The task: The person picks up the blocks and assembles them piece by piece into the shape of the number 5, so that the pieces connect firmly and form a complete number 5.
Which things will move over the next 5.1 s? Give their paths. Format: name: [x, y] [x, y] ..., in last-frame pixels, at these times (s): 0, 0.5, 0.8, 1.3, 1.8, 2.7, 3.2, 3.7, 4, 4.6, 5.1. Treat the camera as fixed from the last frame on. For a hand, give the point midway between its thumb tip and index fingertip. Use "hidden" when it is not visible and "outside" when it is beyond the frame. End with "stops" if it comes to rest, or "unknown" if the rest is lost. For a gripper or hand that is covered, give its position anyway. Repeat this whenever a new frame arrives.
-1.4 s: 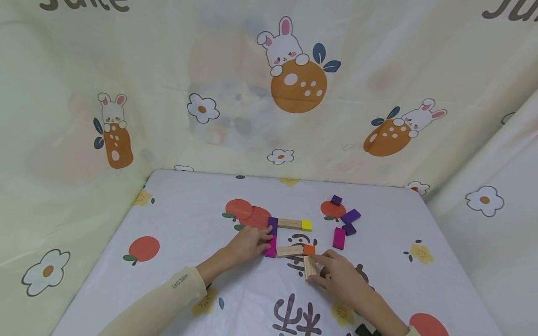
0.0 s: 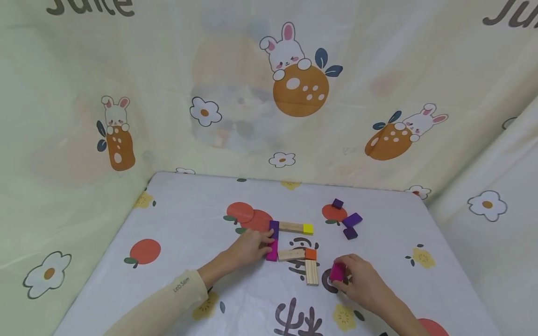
magenta rectangular block: [338, 272] [335, 287] [333, 291] [319, 304] [315, 304] [309, 299] stops
right hand: [339, 271] [336, 283] [339, 291] [324, 306] [316, 314] [309, 312] [308, 304] [318, 284] [347, 243] [358, 218] [355, 219]

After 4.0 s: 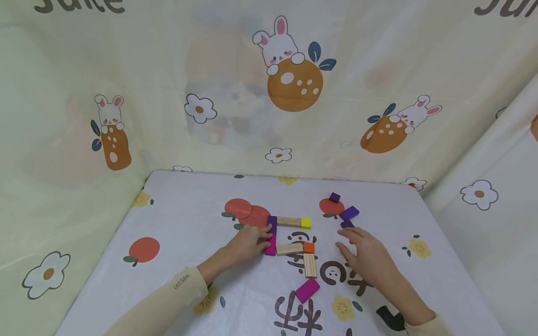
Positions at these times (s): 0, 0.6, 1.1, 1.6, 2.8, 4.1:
purple rectangular block: [349, 214] [349, 213] [349, 213] [345, 214] [282, 282] [284, 284]
right hand: [344, 237] [355, 211] [352, 212] [348, 214] [287, 283] [316, 254]

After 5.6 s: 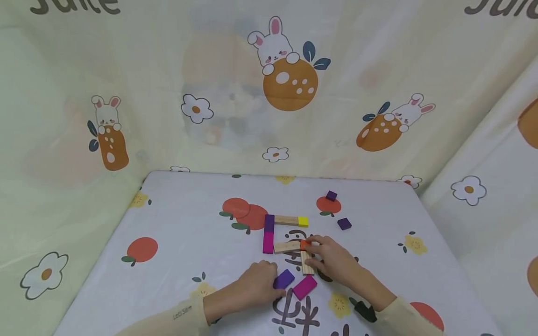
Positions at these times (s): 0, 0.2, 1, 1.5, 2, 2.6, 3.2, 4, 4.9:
purple rectangular block: [283, 280] [276, 278] [279, 298] [282, 296] stops
left hand: [289, 282] [280, 279] [283, 295] [287, 292] [287, 290] [287, 287] [287, 287] [288, 261] [282, 244]

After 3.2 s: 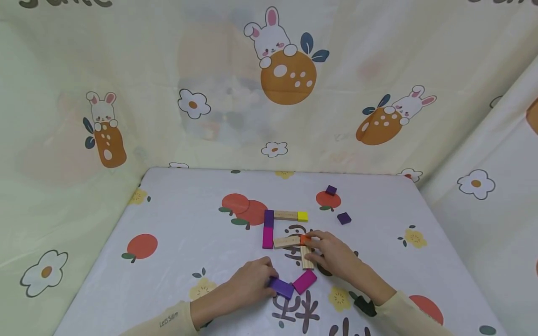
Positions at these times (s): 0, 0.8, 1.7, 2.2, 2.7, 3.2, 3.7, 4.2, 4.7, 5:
small dark purple square block: [344, 217] [344, 217] [344, 217] [344, 217] [344, 218] [344, 217] [344, 217] [325, 218] [297, 240] [287, 252]
left hand: [287, 283] [288, 257] [281, 240] unknown

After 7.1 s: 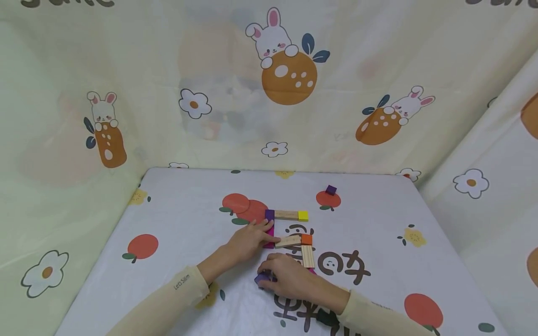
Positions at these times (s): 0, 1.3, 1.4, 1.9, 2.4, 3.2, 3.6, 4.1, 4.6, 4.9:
small dark purple square block: [330, 189] [330, 189] [330, 189] [331, 191] [331, 191] [312, 217] [291, 246] [280, 266] stops
right hand: [267, 276] [325, 205] [332, 201] [340, 189] [339, 192] [322, 218] [301, 246] [291, 264] [300, 250] [314, 241]

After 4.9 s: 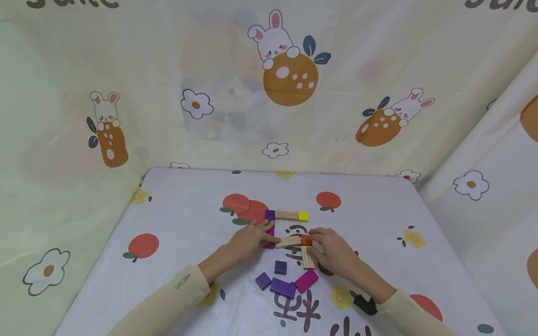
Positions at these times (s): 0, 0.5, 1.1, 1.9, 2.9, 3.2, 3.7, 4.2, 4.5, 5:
small dark purple square block: [281, 267] [281, 267] [281, 267] [281, 268] [253, 254] [248, 266] [246, 268] [249, 266] stops
left hand: [282, 238] [282, 238] [290, 249] [289, 265] [262, 253] [257, 263] [255, 256] [257, 264] [260, 260] [263, 262]

